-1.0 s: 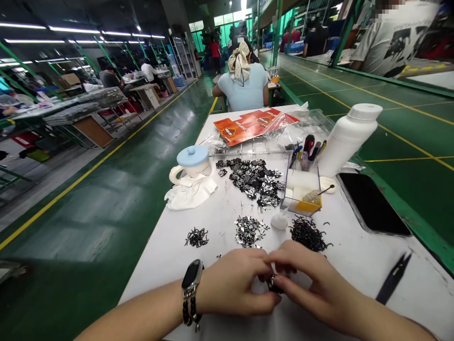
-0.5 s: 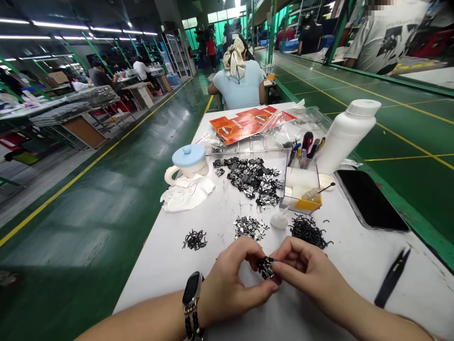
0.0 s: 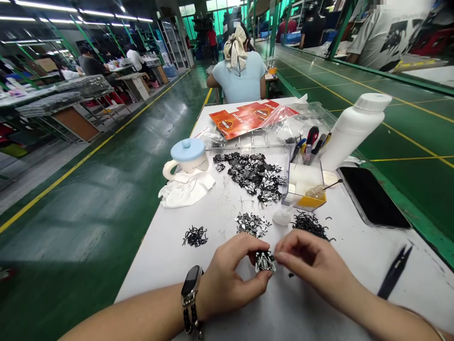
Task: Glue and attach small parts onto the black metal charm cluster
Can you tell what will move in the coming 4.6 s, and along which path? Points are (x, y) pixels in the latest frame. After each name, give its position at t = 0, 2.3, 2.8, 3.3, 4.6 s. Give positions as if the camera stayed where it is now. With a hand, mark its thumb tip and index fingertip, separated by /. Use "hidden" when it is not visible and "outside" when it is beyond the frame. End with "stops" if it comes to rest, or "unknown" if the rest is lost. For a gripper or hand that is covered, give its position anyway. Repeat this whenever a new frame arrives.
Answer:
black metal charm cluster: (265, 260) (276, 271) (276, 271) (276, 272) (273, 276)
small white glue bottle: (282, 217) hidden hidden (350, 249) (282, 211)
left hand: (266, 271)/(271, 250) (280, 287)/(276, 261) (280, 288)/(277, 262) (280, 288)/(277, 262) (278, 295)/(276, 268)

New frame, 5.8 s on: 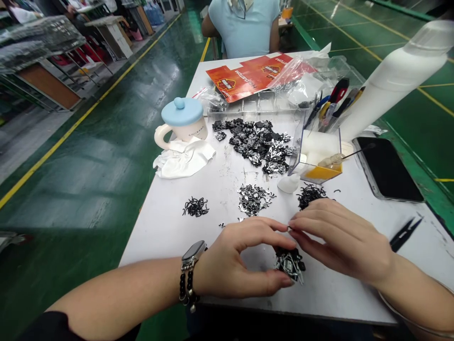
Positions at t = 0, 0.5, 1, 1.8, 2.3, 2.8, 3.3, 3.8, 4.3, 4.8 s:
black metal charm cluster: (289, 263) (282, 248) (281, 247) (282, 250) (284, 251) (284, 253) (285, 254) (286, 253) (287, 249) (283, 242)
tiny metal charm part: (289, 228) (292, 247) (290, 248) (290, 247) (292, 249) hidden hidden hidden hidden hidden
left hand: (293, 291)/(300, 251) (281, 269)/(294, 234) (286, 270)/(291, 233) (288, 272)/(287, 235) (285, 271)/(287, 238) (282, 270)/(287, 237) (286, 271)/(293, 240) (289, 275)/(294, 240) (288, 266)/(292, 236) (284, 258)/(287, 231)
right hand: (298, 234)/(292, 227) (292, 253)/(293, 247) (291, 252)/(287, 246) (298, 250)/(297, 257) (302, 252)/(296, 255) (300, 256)/(297, 262) (299, 252)/(295, 261) (294, 251)/(295, 259) (293, 246)/(289, 247) (289, 241)/(285, 242)

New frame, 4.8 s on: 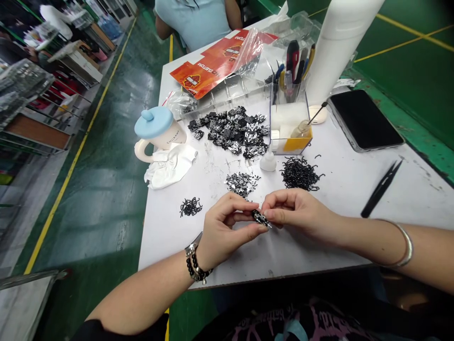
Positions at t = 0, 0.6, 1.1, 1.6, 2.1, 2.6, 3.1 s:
black metal charm cluster: (260, 218) (258, 217) (258, 218) (254, 209) (251, 196) (250, 201) (253, 202)
left hand: (265, 231)/(261, 208) (263, 231)/(259, 207) (263, 233)/(257, 208) (258, 221)/(254, 198) (249, 210)/(247, 196) (250, 204)/(242, 189) (251, 206)/(240, 190)
right hand: (263, 216)/(265, 218) (269, 218)/(272, 226) (272, 220)/(272, 227) (273, 218)/(261, 217) (272, 226)/(252, 207) (273, 217)/(254, 202) (320, 126)/(340, 75)

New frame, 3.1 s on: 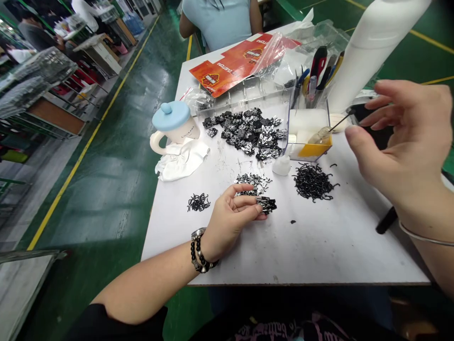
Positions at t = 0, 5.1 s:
black metal charm cluster: (266, 204) (271, 216)
left hand: (264, 207)/(253, 190) (267, 216)/(253, 200)

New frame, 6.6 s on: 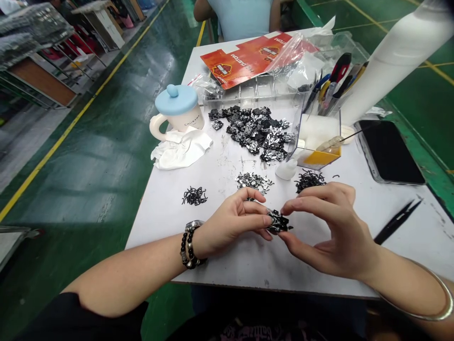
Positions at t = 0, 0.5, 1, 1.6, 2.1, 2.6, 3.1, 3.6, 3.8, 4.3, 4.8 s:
black metal charm cluster: (277, 223) (276, 225) (278, 229) (277, 227) (278, 227) (281, 235) hidden hidden hidden (276, 243) (278, 247)
small curved black part: hidden hidden hidden hidden hidden hidden hidden (200, 201) (207, 191) (294, 231) (282, 234)
left hand: (275, 220)/(262, 202) (275, 223)/(250, 209) (273, 230)/(243, 219) (275, 223)/(257, 212) (273, 223)/(257, 210) (272, 238)/(262, 215) unknown
right hand: (284, 224)/(291, 209) (280, 228)/(286, 211) (280, 230)/(289, 221) (281, 232)/(289, 216) (285, 232)/(291, 211) (295, 243)/(294, 199) (225, 209)/(219, 210) (205, 196)/(206, 200) (210, 187)/(216, 193) (302, 220)/(300, 231) (289, 232)/(289, 238)

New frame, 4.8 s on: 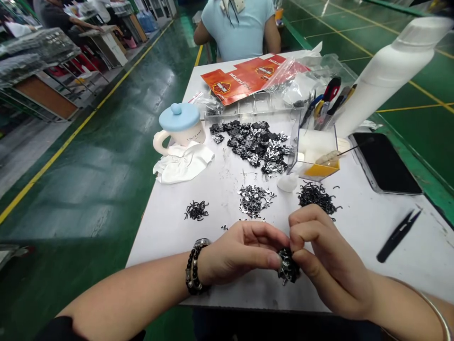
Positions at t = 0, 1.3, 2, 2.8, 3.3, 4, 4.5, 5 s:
black metal charm cluster: (288, 266) (290, 274) (290, 287) (288, 282) (288, 276) (282, 256) (277, 234) (281, 234)
small curved black part: hidden hidden hidden hidden hidden (336, 206) (296, 239) (293, 241)
left hand: (285, 265)/(292, 249) (284, 282)/(292, 256) (284, 299)/(291, 276) (286, 300)/(284, 278) (287, 281)/(293, 267) (272, 250)/(289, 240) (275, 235)/(279, 220) (279, 237)/(282, 220)
right hand: (298, 250)/(299, 257) (305, 257)/(301, 263) (295, 278)/(294, 278) (293, 278)/(283, 277) (296, 274)/(279, 256) (338, 205)/(341, 207) (316, 235)/(304, 234) (309, 234)/(297, 240)

